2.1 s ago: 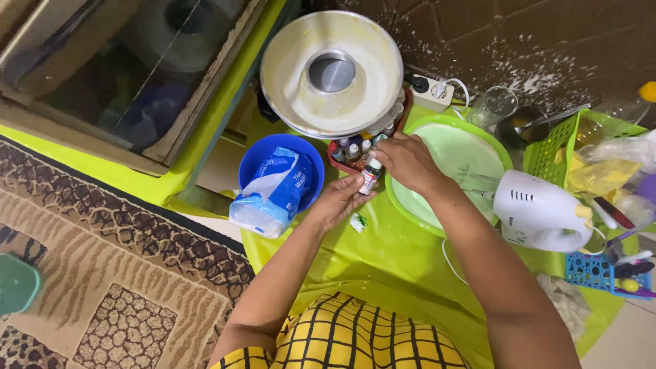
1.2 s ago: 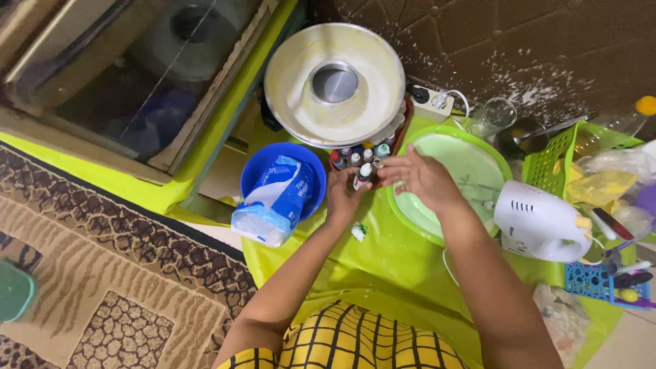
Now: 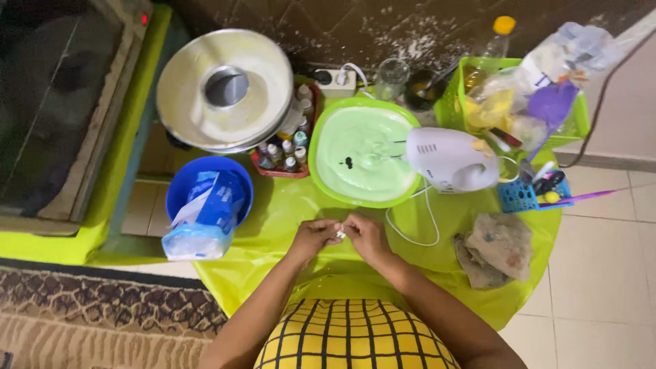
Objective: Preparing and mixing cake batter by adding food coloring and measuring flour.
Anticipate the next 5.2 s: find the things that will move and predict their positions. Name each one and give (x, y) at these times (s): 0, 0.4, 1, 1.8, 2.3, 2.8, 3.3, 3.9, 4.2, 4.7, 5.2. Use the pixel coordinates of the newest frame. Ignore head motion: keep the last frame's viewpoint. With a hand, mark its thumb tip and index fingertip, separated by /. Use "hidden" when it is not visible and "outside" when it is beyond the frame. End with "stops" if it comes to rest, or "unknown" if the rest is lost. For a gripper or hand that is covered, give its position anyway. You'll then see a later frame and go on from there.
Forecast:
crumpled green-stained tissue: (340, 233) (309, 219) (308, 207) stops
clear drinking glass: (391, 78) (391, 78) (391, 78) (391, 78) (388, 85) (400, 64) (533, 47) (559, 50) (555, 47) (550, 37) (547, 48)
metal spoon: hidden hidden hidden (601, 51) (585, 65) (596, 65) (633, 52) (640, 24) (594, 29) (600, 62) (598, 67)
left hand: (339, 225)/(339, 222) (305, 222)/(306, 218) (301, 191)/(300, 170) (397, 105)/(382, 59) (383, 102)/(375, 76) (406, 83)/(390, 50) (535, 82)/(529, 3) (559, 78)/(545, 2) (559, 69)/(540, 1) (556, 60)/outside (544, 75)/(536, 3)
right hand: (345, 230)/(344, 229) (424, 202)/(430, 191) (542, 154)/(551, 137) (623, 49)/(620, 48) (606, 62)/(591, 62) (636, 61)/(624, 59) outside outside (626, 24)/(621, 24) (624, 51)/(614, 57) (644, 60)/(635, 55)

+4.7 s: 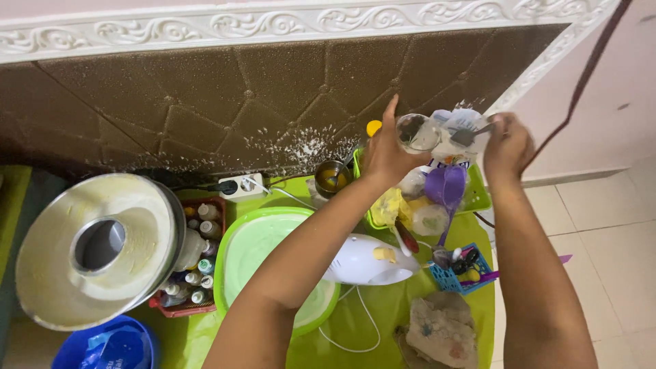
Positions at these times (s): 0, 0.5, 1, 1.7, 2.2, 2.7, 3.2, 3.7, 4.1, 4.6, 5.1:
clear drinking glass: (416, 135) (420, 139) (431, 142) (425, 137) (420, 135) (428, 141) (431, 137) (423, 137) (429, 128) (429, 138) (424, 135)
metal spoon: (480, 131) (480, 133) (509, 116) (506, 112) (471, 139) (494, 126) (479, 118) (491, 121) (473, 137) (497, 127) (469, 116)
left hand: (427, 156)/(394, 97) (426, 163)/(398, 99) (447, 158)/(412, 96) (435, 160)/(402, 97) (431, 155)/(403, 94) (433, 164)/(411, 97) (441, 159)/(408, 95) (431, 158)/(403, 95) (441, 146)/(411, 84) (446, 158)/(411, 95) (432, 154)/(400, 94)
right hand: (496, 121)/(490, 125) (516, 125)/(508, 121) (558, 107)/(550, 102) (548, 100)/(536, 99) (489, 128)/(476, 135) (542, 118)/(534, 115) (521, 101)/(508, 104) (525, 106)/(513, 109) (491, 126)/(479, 130) (550, 121)/(537, 116) (489, 113)/(488, 117)

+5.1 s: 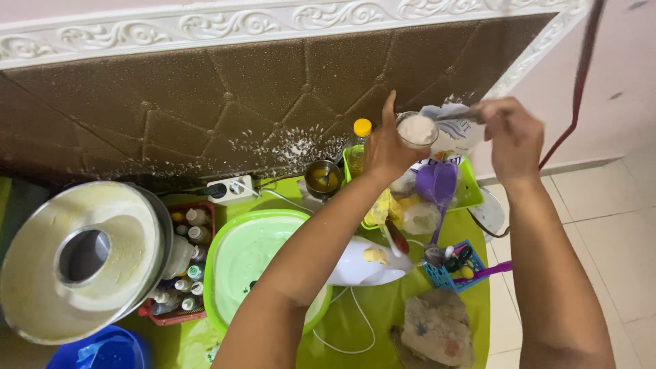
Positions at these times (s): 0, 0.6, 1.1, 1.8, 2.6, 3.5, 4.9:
metal spoon: (461, 115) (484, 119) (468, 133) (484, 108) (497, 102) (488, 122) (467, 115)
right hand: (482, 110)/(480, 115) (515, 104)/(507, 107) (486, 123)/(475, 127) (542, 97)/(534, 94) (559, 91)/(546, 93) (542, 115)/(532, 110) (506, 109)/(493, 110)

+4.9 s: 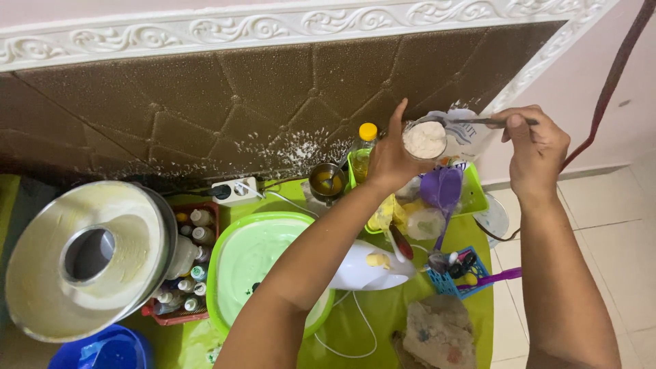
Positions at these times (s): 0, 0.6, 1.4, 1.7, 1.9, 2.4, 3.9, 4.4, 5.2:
clear drinking glass: (424, 142) (420, 143) (341, 139) (281, 171) (282, 177) (294, 180) (289, 183) stops
metal spoon: (472, 121) (470, 117) (486, 129) (482, 137) (482, 140) (482, 142) (464, 143) (476, 140) (465, 147)
purple plastic sieve: (441, 189) (441, 189) (441, 189) (441, 189) (441, 189) (441, 189) (447, 189) (447, 184) (462, 183)
left hand: (433, 168)/(402, 100) (427, 170)/(402, 99) (352, 170)/(326, 77) (295, 194)/(270, 129) (296, 196)/(268, 138) (306, 197)/(283, 151) (464, 231)/(460, 238) (437, 216)/(437, 223) (444, 202)/(437, 206)
right hand: (511, 116)/(498, 117) (524, 115)/(509, 114) (519, 119)/(513, 119) (512, 127)/(504, 130) (513, 128)/(507, 131) (508, 131)/(503, 134) (481, 134)/(469, 139) (501, 131)/(489, 130) (488, 139)/(479, 136)

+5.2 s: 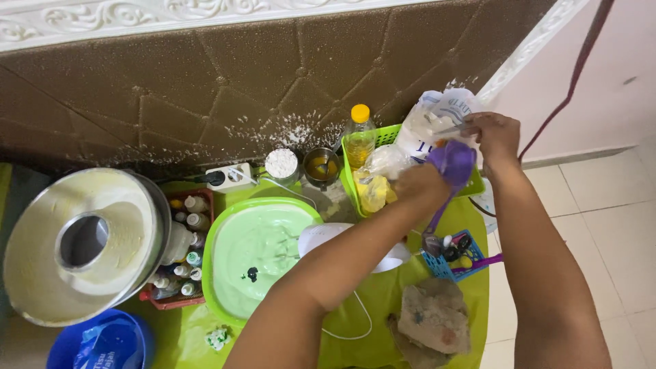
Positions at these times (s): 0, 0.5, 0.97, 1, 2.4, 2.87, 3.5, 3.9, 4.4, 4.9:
metal spoon: (456, 128) (477, 114) (501, 94) (502, 93) (466, 114) (478, 115) (493, 89) (475, 96) (513, 79) (463, 123)
purple plastic sieve: (452, 163) (429, 149) (417, 123) (416, 122) (432, 95) (421, 103) (435, 106) (436, 104) (430, 103) (422, 101)
left hand: (435, 182)/(428, 187) (410, 148)/(410, 163) (396, 132)/(392, 113) (397, 132)/(393, 110) (399, 111)/(394, 86) (394, 117)/(385, 92) (415, 118)/(403, 94) (413, 115)/(404, 92) (406, 118)/(398, 91) (395, 116)/(390, 92)
right hand: (478, 119)/(469, 116) (524, 111)/(513, 102) (561, 90)/(544, 82) (562, 89)/(546, 80) (468, 112)/(466, 115) (511, 107)/(500, 106) (552, 82)/(543, 74) (510, 89)/(500, 92) (570, 77)/(556, 75) (483, 114)/(473, 111)

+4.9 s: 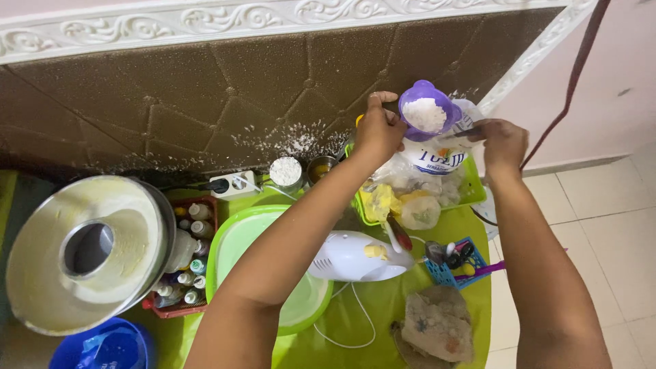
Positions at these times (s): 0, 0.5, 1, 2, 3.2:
metal spoon: (466, 133) (509, 107) (477, 116) (464, 130) (464, 130)
purple plastic sieve: (425, 112) (425, 123) (436, 121) (278, 209) (279, 249)
left hand: (399, 126)/(394, 103) (405, 134)/(395, 111) (414, 135)/(404, 108) (249, 247)/(229, 211) (196, 307)/(202, 272)
right hand: (486, 125)/(476, 122) (571, 106)/(556, 100) (517, 114)/(507, 112) (477, 146)/(504, 126) (302, 280)/(293, 292)

